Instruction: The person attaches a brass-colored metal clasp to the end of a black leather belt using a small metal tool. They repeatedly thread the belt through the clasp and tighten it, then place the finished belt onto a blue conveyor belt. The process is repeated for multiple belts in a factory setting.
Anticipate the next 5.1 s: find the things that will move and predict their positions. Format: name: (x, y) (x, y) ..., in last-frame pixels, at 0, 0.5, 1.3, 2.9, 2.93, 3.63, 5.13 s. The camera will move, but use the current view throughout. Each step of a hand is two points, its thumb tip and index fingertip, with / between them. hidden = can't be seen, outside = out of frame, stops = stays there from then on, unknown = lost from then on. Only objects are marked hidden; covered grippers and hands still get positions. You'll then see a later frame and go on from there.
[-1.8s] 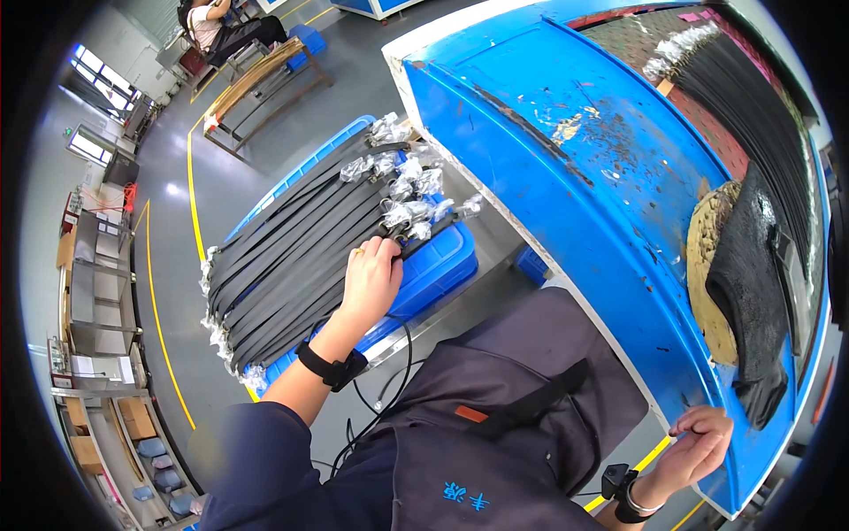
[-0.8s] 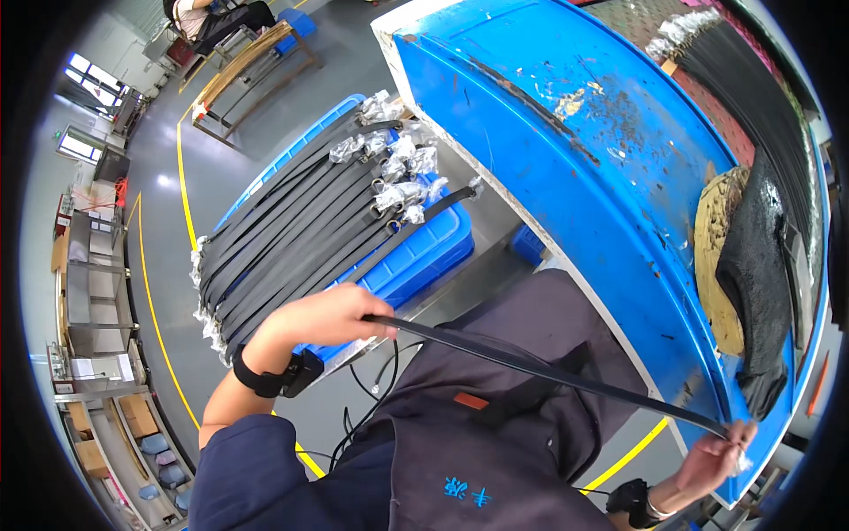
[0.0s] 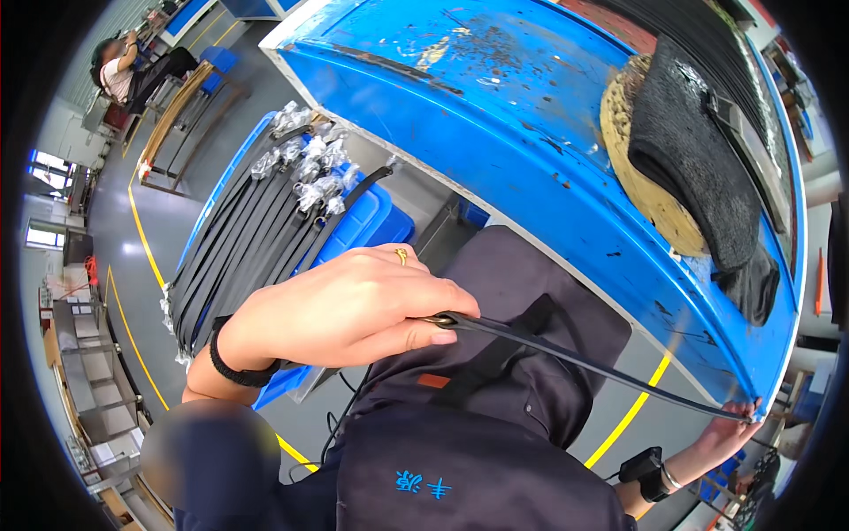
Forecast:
black leather strap with brass clasps: (584, 362) (580, 422) (573, 370) (731, 392) (729, 392) (700, 377) (657, 428)
metal box-shaped roller tool: (747, 153) (747, 153) (747, 153) (747, 153) (747, 153) (796, 263) (693, 386)
left hand: (442, 344)/(470, 312) (539, 369)/(559, 340) (553, 338)/(545, 327) (523, 345)/(555, 334) (530, 348)/(562, 335) (540, 351)/(572, 337) (547, 364)/(575, 352)
right hand: (756, 420)/(758, 398) (673, 360)/(681, 328) (550, 368)/(569, 339) (781, 262)/(798, 230) (774, 254)/(792, 220) (820, 344)/(817, 295) (718, 441)/(756, 372)

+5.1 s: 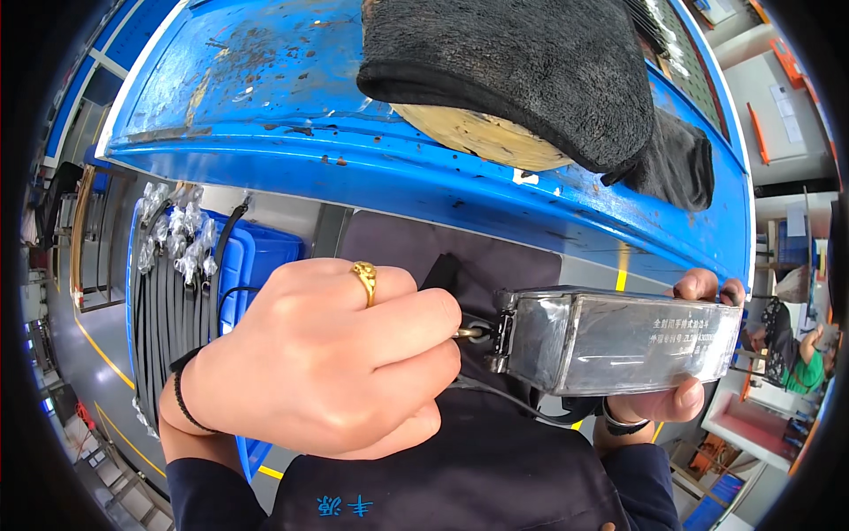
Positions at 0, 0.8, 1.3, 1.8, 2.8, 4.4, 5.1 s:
black leather strap with brass clasps: (573, 416) (487, 333) (641, 315) (628, 331) (654, 287) (581, 421) (606, 347)
metal box-shaped roller tool: (617, 341) (628, 345) (752, 253) (609, 16) (603, 25) stops
left hand: (386, 381)/(414, 358) (415, 376)/(426, 357) (388, 354)/(393, 350) (371, 357)/(396, 338) (430, 355)/(453, 333) (344, 369)/(394, 351) (344, 378)/(388, 362)
right hand: (686, 391)/(719, 274) (717, 376)/(722, 252) (793, 313)/(781, 226) (693, 54)/(662, 27) (515, 437)/(516, 371) (597, 361)/(585, 276) (707, 271)/(672, 211)

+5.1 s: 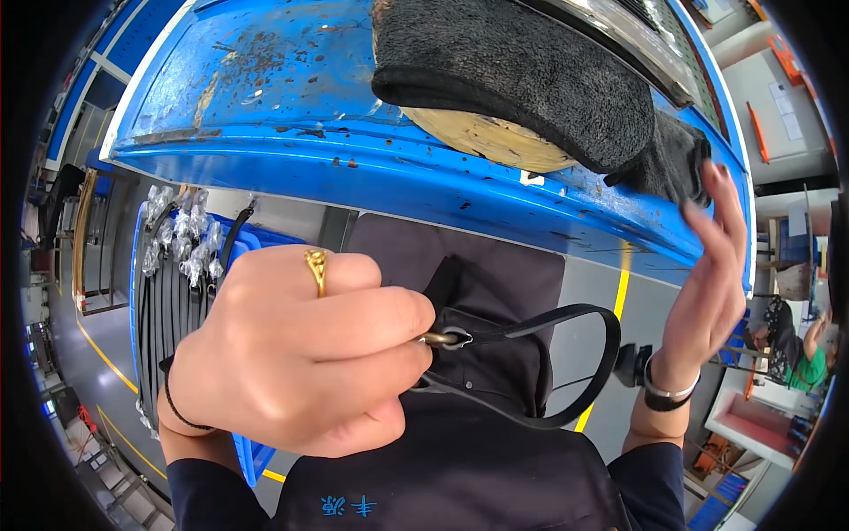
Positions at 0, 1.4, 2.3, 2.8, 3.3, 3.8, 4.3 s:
black leather strap with brass clasps: (612, 339) (570, 420) (650, 347) (658, 364) (648, 352) (684, 288) (729, 430)
left hand: (357, 375)/(400, 358) (405, 382)/(413, 370) (381, 344)/(372, 386) (395, 359)/(389, 379) (398, 378)/(403, 366) (239, 327)/(258, 275) (219, 287)/(260, 294)
right hand: (706, 264)/(672, 208) (555, 434)/(522, 354) (663, 209)/(669, 169) (671, 204)/(677, 170) (575, 452)/(560, 353) (668, 218)/(673, 175) (753, 332)/(710, 237)

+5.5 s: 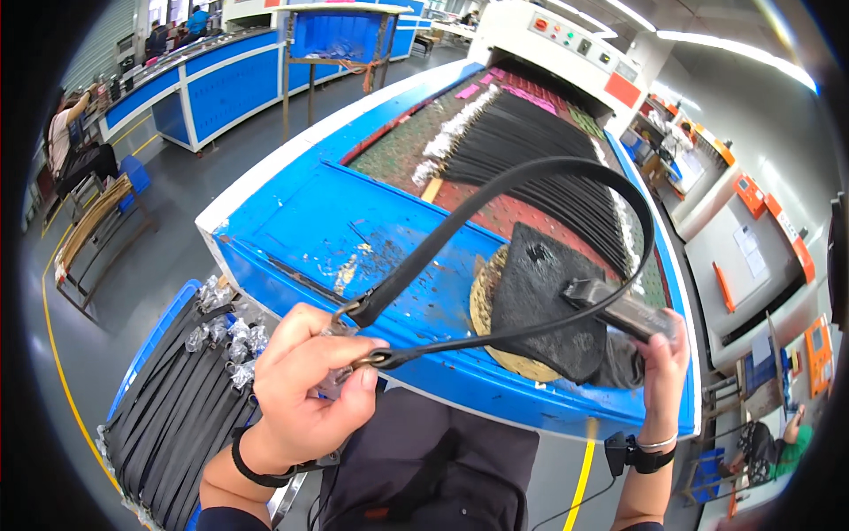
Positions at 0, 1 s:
black leather strap with brass clasps: (634, 192) (648, 371)
metal box-shaped roller tool: (624, 312) (644, 431)
left hand: (365, 373)/(372, 346) (544, 440)/(570, 422)
right hand: (658, 336)/(664, 311) (694, 447)/(701, 389)

